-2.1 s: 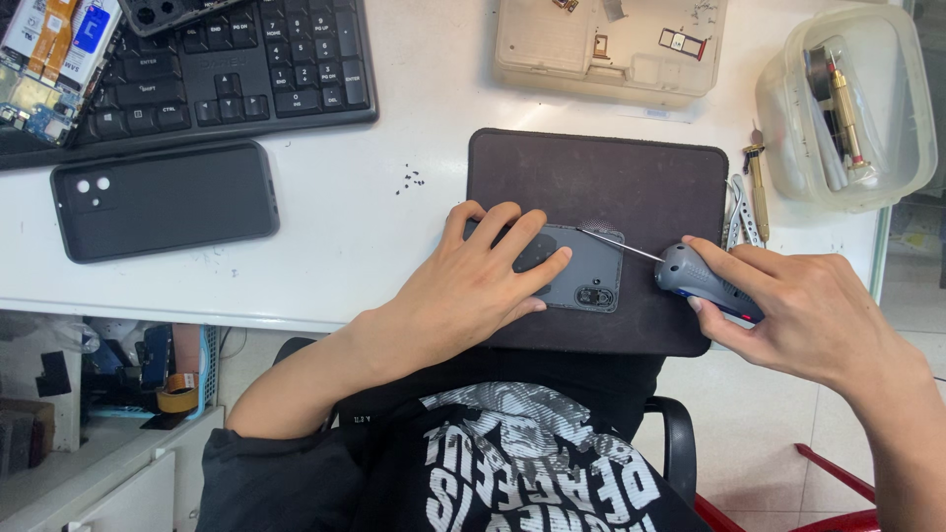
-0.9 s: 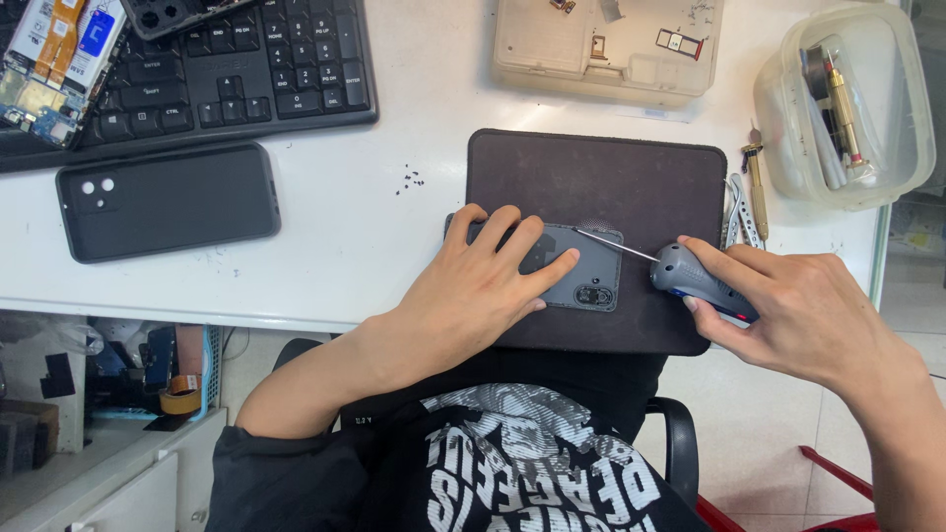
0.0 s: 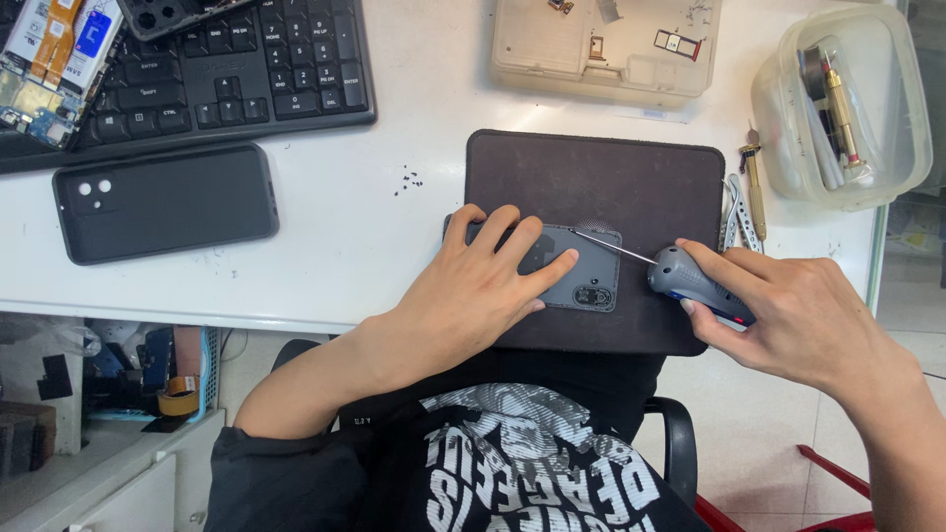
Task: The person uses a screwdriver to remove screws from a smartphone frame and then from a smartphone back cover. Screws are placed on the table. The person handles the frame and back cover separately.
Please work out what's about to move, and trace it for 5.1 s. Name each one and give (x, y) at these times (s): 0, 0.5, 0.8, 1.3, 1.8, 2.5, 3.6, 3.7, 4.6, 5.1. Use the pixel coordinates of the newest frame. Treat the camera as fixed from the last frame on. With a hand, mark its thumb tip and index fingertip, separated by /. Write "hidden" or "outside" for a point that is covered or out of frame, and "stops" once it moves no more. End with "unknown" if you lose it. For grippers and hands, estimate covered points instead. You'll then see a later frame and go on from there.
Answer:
grey electric screwdriver: (696, 284) (697, 298) (657, 310) (655, 317) (683, 307) (689, 295) (698, 280) (696, 279) (650, 308) (649, 305)
grey smartphone back cover: (534, 265) (532, 242) (526, 238) (526, 238) (526, 238) (542, 240) (535, 240) (536, 240) (572, 240) (575, 241)
left hand: (542, 307)/(569, 257) (553, 293)/(550, 225) (571, 269)/(577, 252) (505, 210)/(529, 212) (382, 178)/(391, 158) (537, 283)/(548, 220) (568, 293)/(599, 231) (569, 292)/(587, 222) (564, 291)/(585, 221) (570, 286)/(601, 213)
right hand: (684, 310)/(684, 241) (685, 318)/(677, 260) (655, 333)/(643, 278) (655, 340)/(648, 283) (679, 329)/(670, 276) (680, 315)/(688, 252) (687, 305)/(694, 240) (688, 307)/(694, 242) (635, 319)/(666, 269) (634, 317)/(668, 267)

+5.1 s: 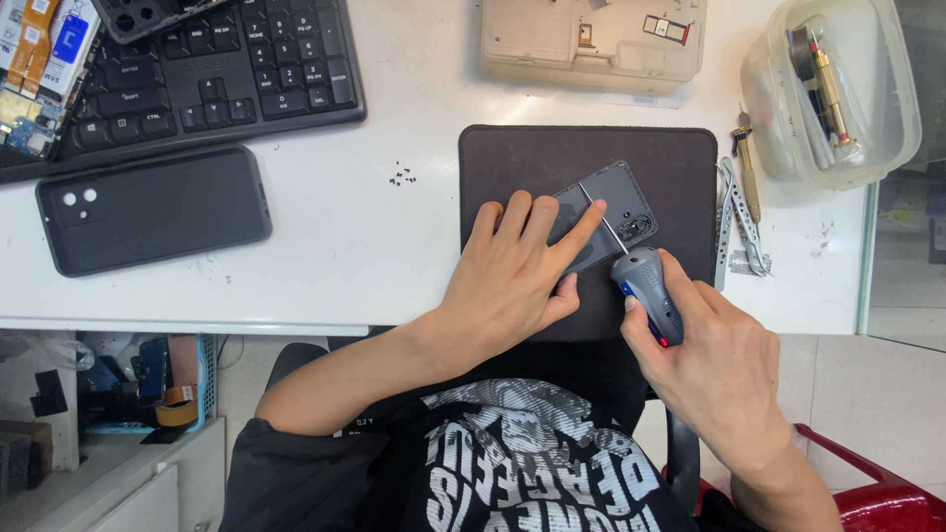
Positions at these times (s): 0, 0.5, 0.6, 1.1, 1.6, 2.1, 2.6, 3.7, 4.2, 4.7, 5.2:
left hand: (567, 278)/(596, 203) (566, 276)/(597, 205) (566, 276)/(597, 205) (566, 275)/(597, 206) (569, 282)/(566, 207) (561, 291)/(546, 231) stops

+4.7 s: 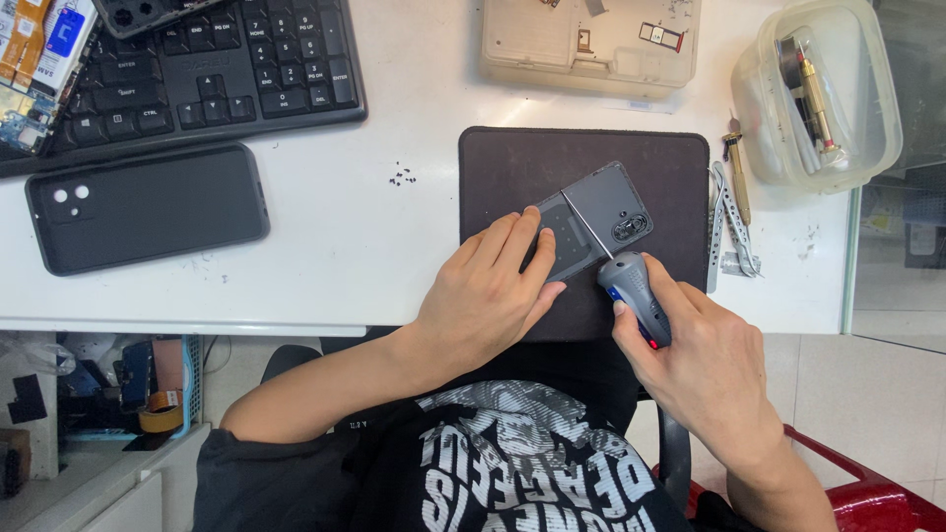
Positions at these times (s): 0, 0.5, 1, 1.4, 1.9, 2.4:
grey electric screwdriver: (634, 297) (627, 299) (631, 299) (632, 300) (640, 296) (666, 300)
right hand: (621, 306)/(648, 257) (615, 310)/(640, 261) (619, 310)/(645, 262) (620, 311)/(647, 261) (628, 307)/(653, 259) (652, 312)/(676, 262)

